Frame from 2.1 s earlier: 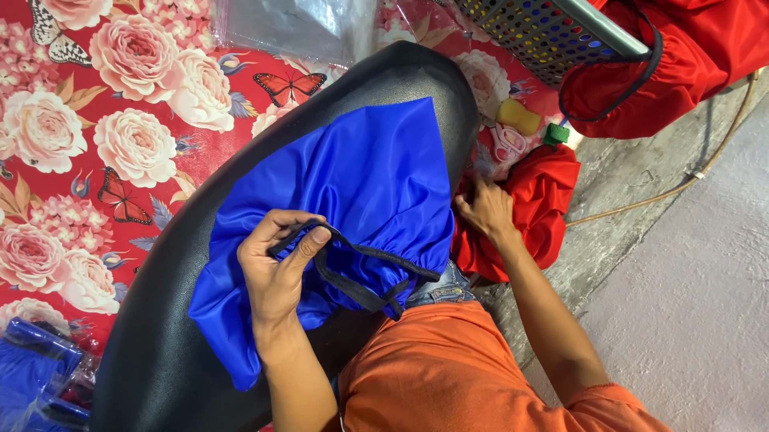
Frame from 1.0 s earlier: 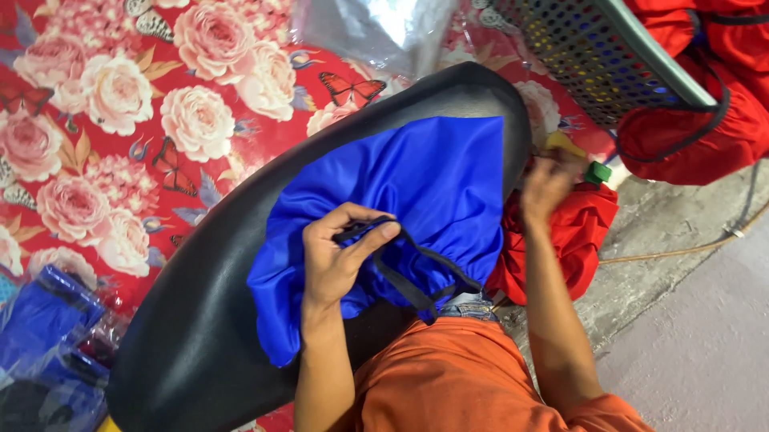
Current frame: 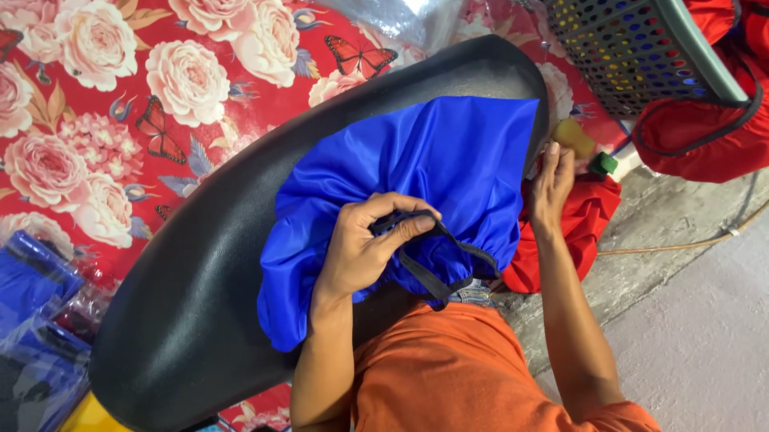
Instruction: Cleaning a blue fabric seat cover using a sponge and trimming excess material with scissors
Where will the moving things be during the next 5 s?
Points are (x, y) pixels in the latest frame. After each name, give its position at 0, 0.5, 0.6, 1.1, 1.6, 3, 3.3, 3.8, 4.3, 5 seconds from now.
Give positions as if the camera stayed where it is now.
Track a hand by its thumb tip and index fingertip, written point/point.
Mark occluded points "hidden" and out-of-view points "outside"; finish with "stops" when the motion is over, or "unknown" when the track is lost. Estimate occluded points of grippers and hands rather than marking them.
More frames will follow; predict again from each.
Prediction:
blue fabric seat cover: (402, 188) (404, 187) (403, 188) (401, 190) (401, 193) (388, 195) stops
pink-handled scissors: hidden hidden hidden (550, 169) (586, 182) (479, 240) (478, 239) stops
left hand: (436, 223)/(435, 215) (431, 221)/(434, 218) (431, 221)/(434, 218) (428, 221)/(432, 219) (423, 216)/(426, 213) (399, 213)/(395, 203) (398, 212)/(395, 203) (399, 213)/(396, 204) (400, 205)/(402, 203) (398, 203)/(399, 201)
right hand: (552, 145)/(539, 158) (538, 172)/(551, 161) (540, 169)/(553, 159) (545, 175)/(550, 170) (572, 197)/(587, 187) (507, 290)/(498, 246) (505, 287)/(497, 250) (503, 289)/(498, 252) (496, 283)/(497, 256) (497, 276)/(497, 248)

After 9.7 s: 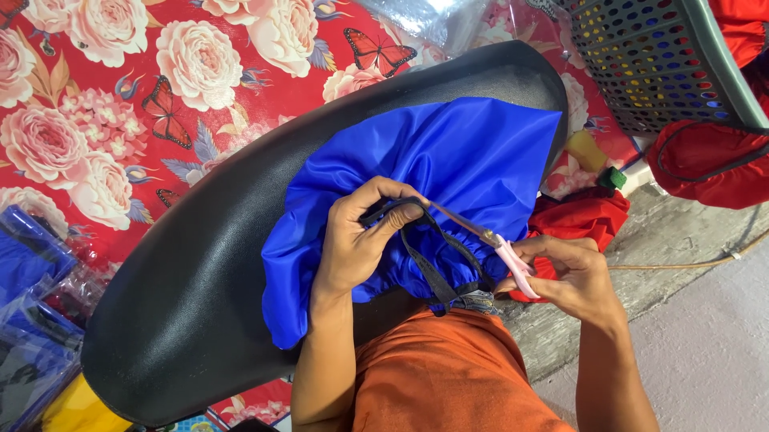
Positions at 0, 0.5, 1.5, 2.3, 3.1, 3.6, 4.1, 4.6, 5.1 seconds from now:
blue fabric seat cover: (412, 186) (413, 185) (413, 184) (411, 182) (414, 183) (414, 182) (412, 182) (416, 183) (396, 206)
pink-handled scissors: (491, 239) (491, 236) (491, 232) (484, 234) (481, 234) (481, 236) (484, 233) (629, 147) hidden
left hand: (425, 205)/(426, 203) (418, 204)/(421, 204) (416, 204)/(419, 201) (413, 204)/(418, 203) (413, 204)/(418, 204) (413, 206)/(417, 205) (413, 205)/(417, 203) (418, 215)/(417, 191) (374, 267)/(369, 258)
right hand: (502, 281)/(507, 260) (504, 280)/(509, 256) (510, 269)/(513, 249) (503, 270)/(508, 249) (496, 266)/(504, 248) (497, 268)/(498, 250) (497, 266)/(510, 250) (598, 185)/(612, 184) (565, 154)/(574, 165)

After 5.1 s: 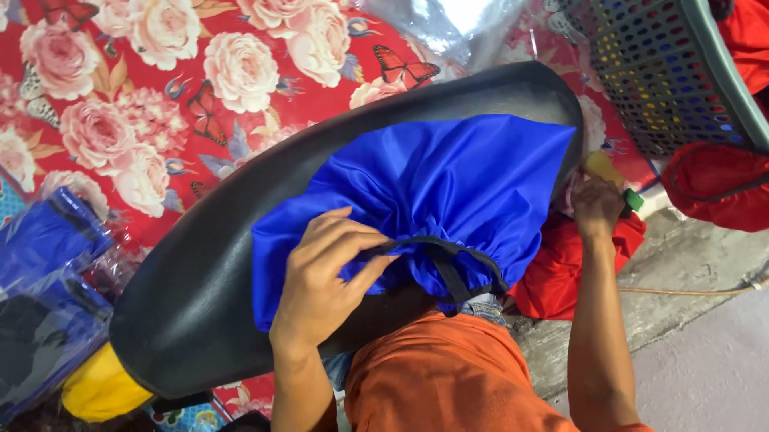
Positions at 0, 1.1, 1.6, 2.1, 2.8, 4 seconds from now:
blue fabric seat cover: (415, 198) (356, 227) (278, 132) (239, 106) (138, 32) (379, 242)
left hand: (390, 255)/(386, 245) (44, 330)/outside outside outside outside (228, 381)/(229, 368)
right hand: (578, 174)/(586, 184) (714, 119)/(726, 90) unknown

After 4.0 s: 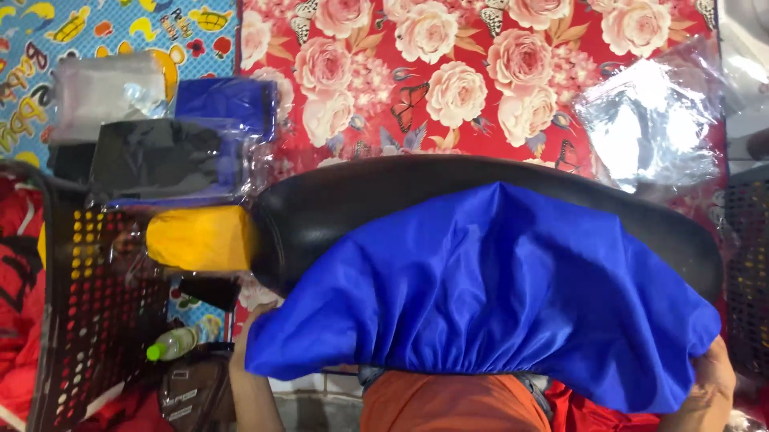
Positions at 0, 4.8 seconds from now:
left hand: (273, 308)/(278, 298) (288, 324)/(291, 318)

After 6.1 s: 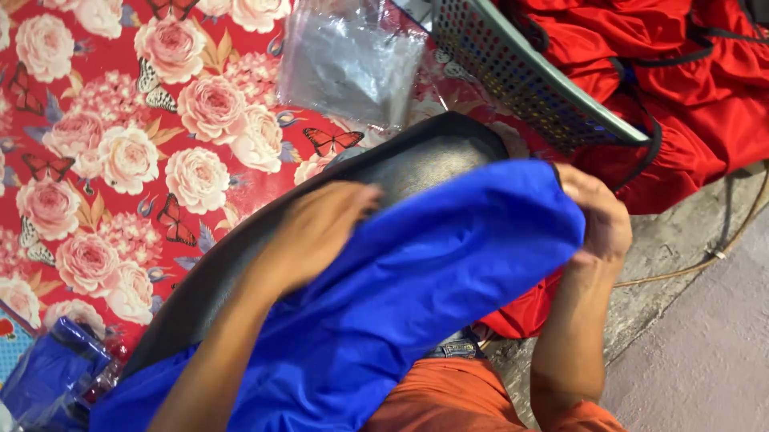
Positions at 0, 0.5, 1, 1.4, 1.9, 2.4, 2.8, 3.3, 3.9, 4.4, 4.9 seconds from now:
blue fabric seat cover: (384, 306) (398, 308) (408, 250) (395, 289) (386, 271) (385, 275) (377, 273) (369, 280) (359, 297) (283, 352) (262, 385)
black motorcycle seat: (330, 252) (330, 252) (330, 252) (330, 252) (330, 252) (330, 252) (328, 273) (319, 276) (333, 299) (346, 295) (346, 295)
left hand: (364, 210)/(376, 214) (511, 213)/(491, 238) (515, 69)/(506, 80) (492, 135)/(483, 126) (464, 105)/(459, 102) (475, 105)/(477, 95) (435, 126)/(428, 132) (404, 136)/(401, 144) (290, 228)/(270, 240) (176, 352)/(168, 351) (204, 364)/(195, 342)
right hand: (572, 197)/(546, 170) (566, 209)/(558, 206) (522, 222)/(515, 224) (527, 217)/(520, 205) (507, 209)/(502, 201) (519, 198)/(515, 194) (508, 187)/(502, 197) (505, 187)/(499, 193) (508, 179)/(509, 191) (293, 240)/(284, 229) (235, 329)/(221, 312)

